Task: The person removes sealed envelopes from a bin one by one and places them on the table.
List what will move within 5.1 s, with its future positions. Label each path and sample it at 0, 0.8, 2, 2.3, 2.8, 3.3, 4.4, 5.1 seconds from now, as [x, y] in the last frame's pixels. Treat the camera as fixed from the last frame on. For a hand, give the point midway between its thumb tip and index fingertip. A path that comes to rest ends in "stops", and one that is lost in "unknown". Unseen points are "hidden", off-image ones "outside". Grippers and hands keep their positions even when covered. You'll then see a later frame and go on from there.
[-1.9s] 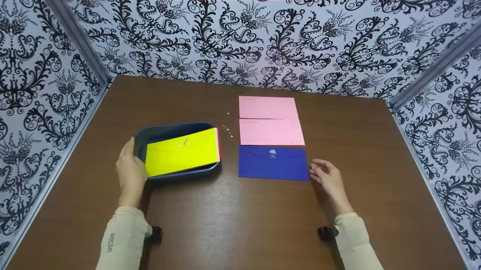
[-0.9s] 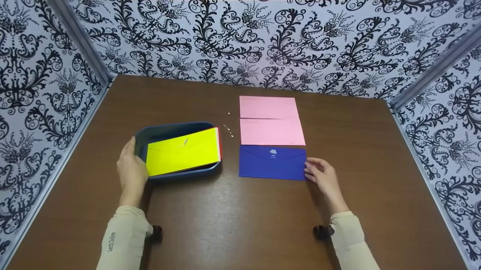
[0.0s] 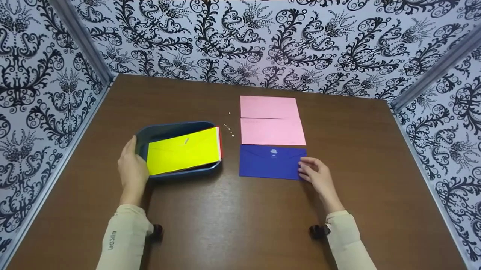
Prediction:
right hand: [304, 164] [296, 163] [284, 160] [278, 159] [268, 159] [255, 156] [225, 153] [222, 158]

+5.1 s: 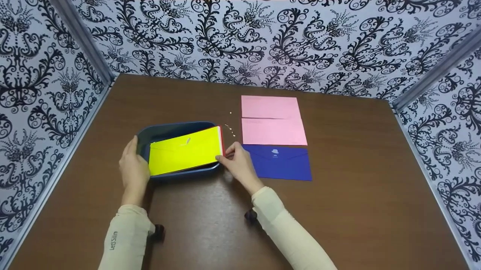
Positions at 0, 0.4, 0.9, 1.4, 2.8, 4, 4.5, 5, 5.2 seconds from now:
yellow envelope: [186, 151] [187, 150] [189, 149] [191, 150] [207, 140] [215, 136] [219, 135] [222, 134] [223, 133]
right hand: [223, 158] [224, 156] [226, 155] [228, 154] [247, 144] [254, 141] [258, 141] [261, 140] [263, 140]

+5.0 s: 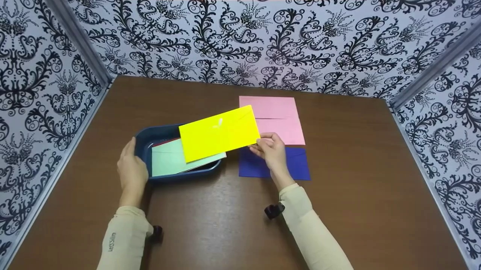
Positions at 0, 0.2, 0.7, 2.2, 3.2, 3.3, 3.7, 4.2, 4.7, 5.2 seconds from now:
yellow envelope: [219, 134] [221, 133] [226, 132] [247, 127] [259, 124] [260, 124] [265, 125] [271, 126] [276, 127] [283, 128]
right hand: [259, 141] [261, 140] [266, 140] [285, 140] [296, 140] [297, 140] [302, 141] [308, 142] [313, 144] [319, 144]

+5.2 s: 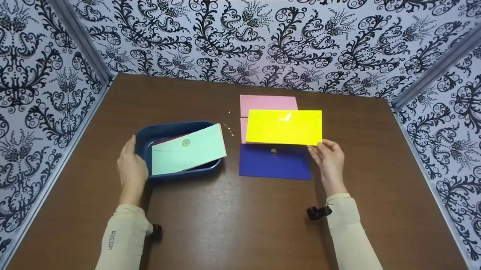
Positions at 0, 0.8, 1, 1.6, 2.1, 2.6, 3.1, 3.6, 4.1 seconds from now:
yellow envelope: [284, 127] [294, 128] [297, 128] [313, 125] [325, 123] [336, 122] [340, 122] stops
right hand: [320, 143] [330, 144] [333, 144] [348, 143] [361, 141] [370, 140] [372, 139] [370, 137] [372, 135]

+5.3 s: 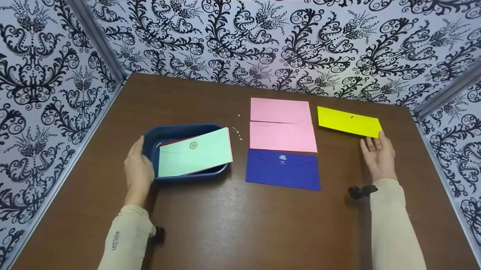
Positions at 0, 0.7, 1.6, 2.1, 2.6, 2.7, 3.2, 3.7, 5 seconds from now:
right hand: [385, 134] [385, 137] [371, 136] [354, 134] [330, 131] [323, 131] [283, 135] [258, 144] [234, 151]

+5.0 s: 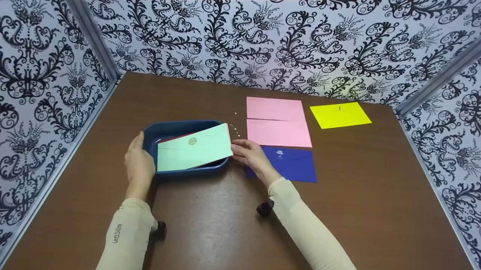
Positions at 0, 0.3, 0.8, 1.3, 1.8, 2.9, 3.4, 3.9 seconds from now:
mint green envelope: [195, 149] [195, 149] [194, 149] [198, 148] [199, 148] [211, 144] [212, 141] [217, 140]
right hand: [233, 146] [232, 147] [231, 152] [235, 149] [234, 151] [245, 146] [248, 142] [254, 143]

